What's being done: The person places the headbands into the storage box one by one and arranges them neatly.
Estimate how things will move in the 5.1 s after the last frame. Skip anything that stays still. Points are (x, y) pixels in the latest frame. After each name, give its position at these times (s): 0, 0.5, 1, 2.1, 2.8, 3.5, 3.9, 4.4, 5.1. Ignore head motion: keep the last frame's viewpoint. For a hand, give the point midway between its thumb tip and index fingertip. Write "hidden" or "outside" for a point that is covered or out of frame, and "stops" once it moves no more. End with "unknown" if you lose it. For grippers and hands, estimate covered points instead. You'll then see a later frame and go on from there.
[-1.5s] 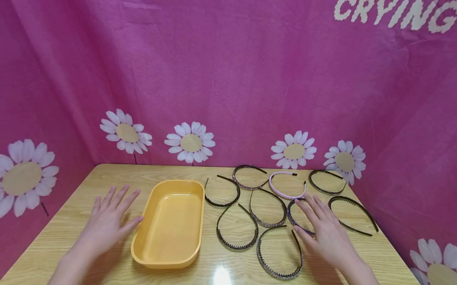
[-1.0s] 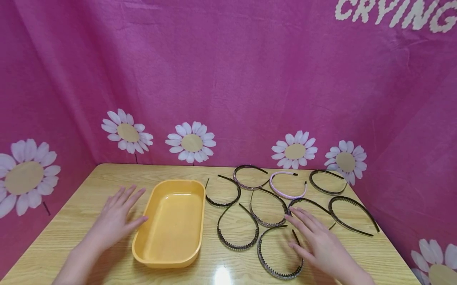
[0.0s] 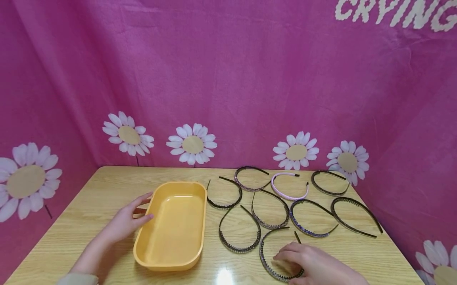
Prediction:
black toothed headband with silver rhinestones: (281, 256) (282, 256) (282, 255) (279, 240) (261, 214) (233, 196) (215, 196) (193, 202) (180, 212)
right hand: (281, 266) (282, 274) (284, 274) (285, 257) (270, 232) (246, 215) (229, 214) (210, 218) (194, 228)

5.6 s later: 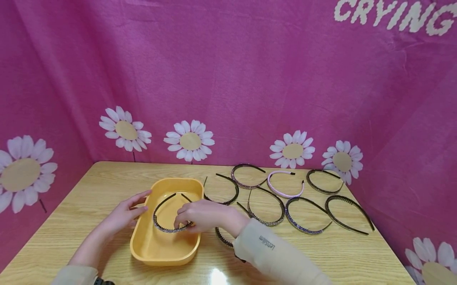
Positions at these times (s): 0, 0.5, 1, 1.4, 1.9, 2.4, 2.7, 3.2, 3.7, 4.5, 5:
right hand: (186, 227) (188, 228) (186, 231) (188, 232) (187, 226) (191, 218) (196, 213) (210, 207) (225, 204) (239, 221) (241, 232)

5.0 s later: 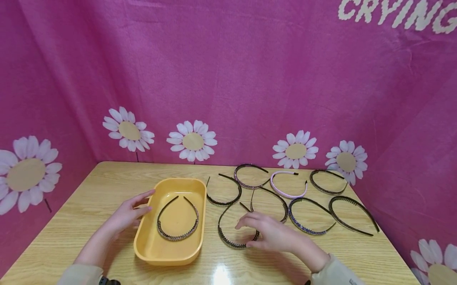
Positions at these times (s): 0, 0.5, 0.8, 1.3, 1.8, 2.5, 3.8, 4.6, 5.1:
black toothed headband with dark beads: (239, 226) (239, 226) (238, 227) (239, 227) (238, 228) (239, 227) (240, 223) (233, 208) (224, 195)
right hand: (244, 233) (247, 241) (246, 241) (245, 242) (245, 244) (245, 242) (249, 226) (246, 213) (238, 202)

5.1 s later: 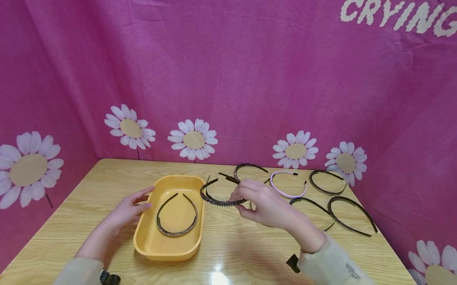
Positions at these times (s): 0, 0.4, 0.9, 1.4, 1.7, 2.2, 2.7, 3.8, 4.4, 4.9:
black toothed headband with dark beads: (224, 193) (212, 187) (196, 189) (183, 198) (179, 204) (177, 207) (176, 210) (176, 214) stops
right hand: (237, 201) (226, 195) (209, 197) (195, 206) (190, 212) (186, 216) (184, 221) (186, 230) (187, 225) (194, 217)

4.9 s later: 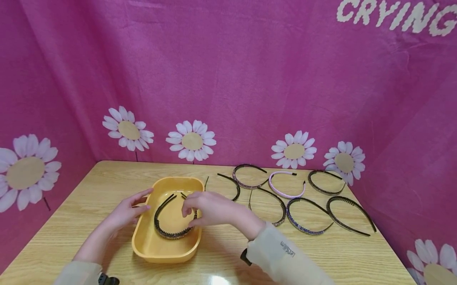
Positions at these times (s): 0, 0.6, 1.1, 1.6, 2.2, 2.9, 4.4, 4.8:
right hand: (192, 218) (216, 200) (240, 193) (259, 195) (272, 205) (277, 214) stops

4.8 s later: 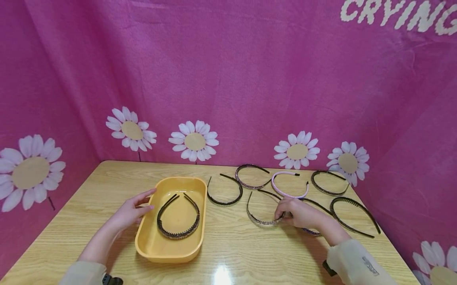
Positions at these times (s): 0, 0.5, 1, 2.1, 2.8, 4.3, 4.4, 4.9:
dark headband with pinkish rhinestones: (266, 208) (266, 206) (266, 203) (262, 199) (248, 193) (205, 186) (202, 187) (185, 196)
right hand: (279, 216) (278, 213) (277, 207) (269, 196) (257, 193) (213, 194) (210, 195) (195, 204)

